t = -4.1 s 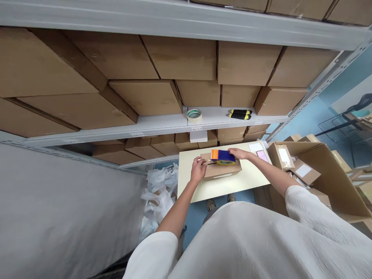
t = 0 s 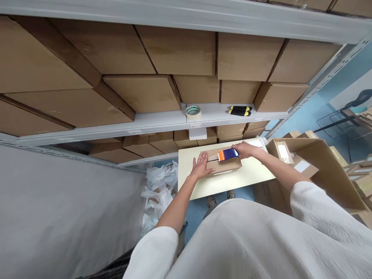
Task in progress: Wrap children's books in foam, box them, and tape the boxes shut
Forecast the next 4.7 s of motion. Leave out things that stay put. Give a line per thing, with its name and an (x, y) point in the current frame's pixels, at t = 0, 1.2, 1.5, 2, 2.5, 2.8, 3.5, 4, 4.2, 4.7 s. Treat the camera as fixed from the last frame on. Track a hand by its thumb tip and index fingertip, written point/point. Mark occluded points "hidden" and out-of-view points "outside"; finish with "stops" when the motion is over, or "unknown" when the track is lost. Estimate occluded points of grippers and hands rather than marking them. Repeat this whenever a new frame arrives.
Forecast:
orange and blue tape dispenser: (228, 154) (248, 153) (246, 153) (251, 150) (226, 119) (213, 112) (211, 109) stops
right hand: (239, 158)/(234, 152) (258, 155)/(251, 151) (252, 156)/(248, 151) (253, 153)/(254, 150) (233, 122)/(231, 119) (220, 115)/(217, 110) (225, 148)/(222, 143) (223, 170)/(222, 157) (229, 166)/(228, 155) (230, 164)/(237, 151)

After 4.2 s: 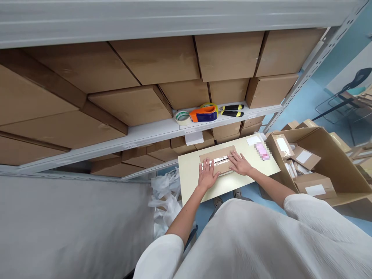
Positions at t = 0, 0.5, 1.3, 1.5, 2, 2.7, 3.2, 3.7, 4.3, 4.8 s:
white shipping label: (253, 140) (253, 140) (253, 140) (253, 140) (253, 140) (253, 135) (253, 133) (252, 136) (247, 135) (242, 138)
left hand: (218, 171)/(213, 160) (219, 171)/(213, 161) (247, 155)/(247, 147) (255, 153)/(255, 146) (255, 148)/(254, 143) (253, 137)/(252, 134) (251, 137)/(250, 134) (248, 139)/(249, 137) (243, 139)/(244, 134) (240, 138)/(239, 133)
right hand: (229, 167)/(227, 155) (229, 164)/(235, 150) (254, 148)/(253, 145) (259, 145)/(256, 143) (255, 142)/(256, 141) (256, 134)/(256, 133) (254, 134)/(254, 133) (260, 134)/(256, 135) (260, 139)/(258, 139) (251, 148)/(249, 140)

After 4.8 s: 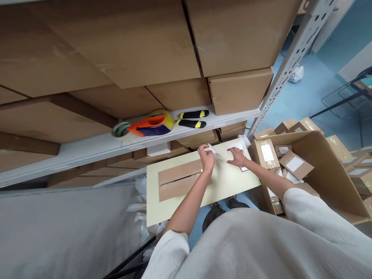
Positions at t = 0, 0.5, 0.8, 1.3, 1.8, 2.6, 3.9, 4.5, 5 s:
small cardboard shipping box: (180, 180) (180, 180) (180, 180) (180, 180) (184, 183) (187, 179) (226, 166) (287, 173) (301, 171)
white shipping label: (214, 151) (192, 160) (182, 171) (186, 175) (187, 176) (189, 175) (225, 165) (290, 172) (303, 171)
left hand: (209, 153)/(208, 146) (178, 171)/(175, 165) (160, 180)/(159, 176) (166, 184)/(160, 177) (168, 185)/(166, 176) (177, 192)/(171, 177) (212, 182)/(208, 167) (285, 186)/(284, 168) (298, 173)/(304, 164)
right hand: (227, 161)/(227, 151) (203, 161)/(203, 161) (185, 171)/(188, 168) (189, 178)/(189, 168) (191, 178)/(190, 170) (186, 187)/(191, 171) (236, 180)/(244, 170) (314, 198)/(323, 192) (328, 200)/(336, 196)

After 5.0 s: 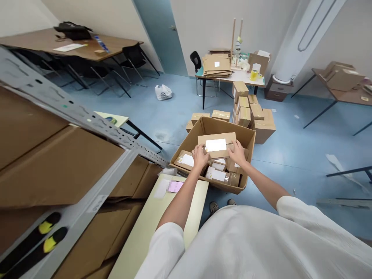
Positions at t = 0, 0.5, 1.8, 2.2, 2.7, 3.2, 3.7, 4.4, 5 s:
small cardboard shipping box: (217, 146) (204, 144) (208, 144) stops
white shipping label: (216, 145) (204, 142) (205, 146) stops
left hand: (207, 154)/(205, 145) (191, 150)/(191, 141) (187, 234)/(179, 226) outside outside outside unknown
right hand: (229, 149)/(231, 142) (213, 154)/(214, 148) (195, 211)/(188, 214) outside outside outside unknown

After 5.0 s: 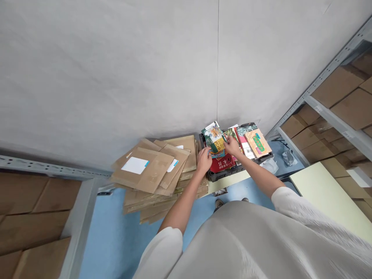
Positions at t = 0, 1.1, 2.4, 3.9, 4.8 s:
green and yellow children's book: (214, 138) (285, 165) (316, 177) (323, 178) (313, 177)
left hand: (209, 155)/(213, 149) (291, 170)/(295, 164) (319, 170)/(317, 170) (322, 170)/(321, 168) (316, 170)/(315, 172)
right hand: (224, 143)/(225, 141) (305, 173)/(306, 173) (327, 181)/(325, 182) (332, 181)/(330, 181) (321, 187)/(323, 187)

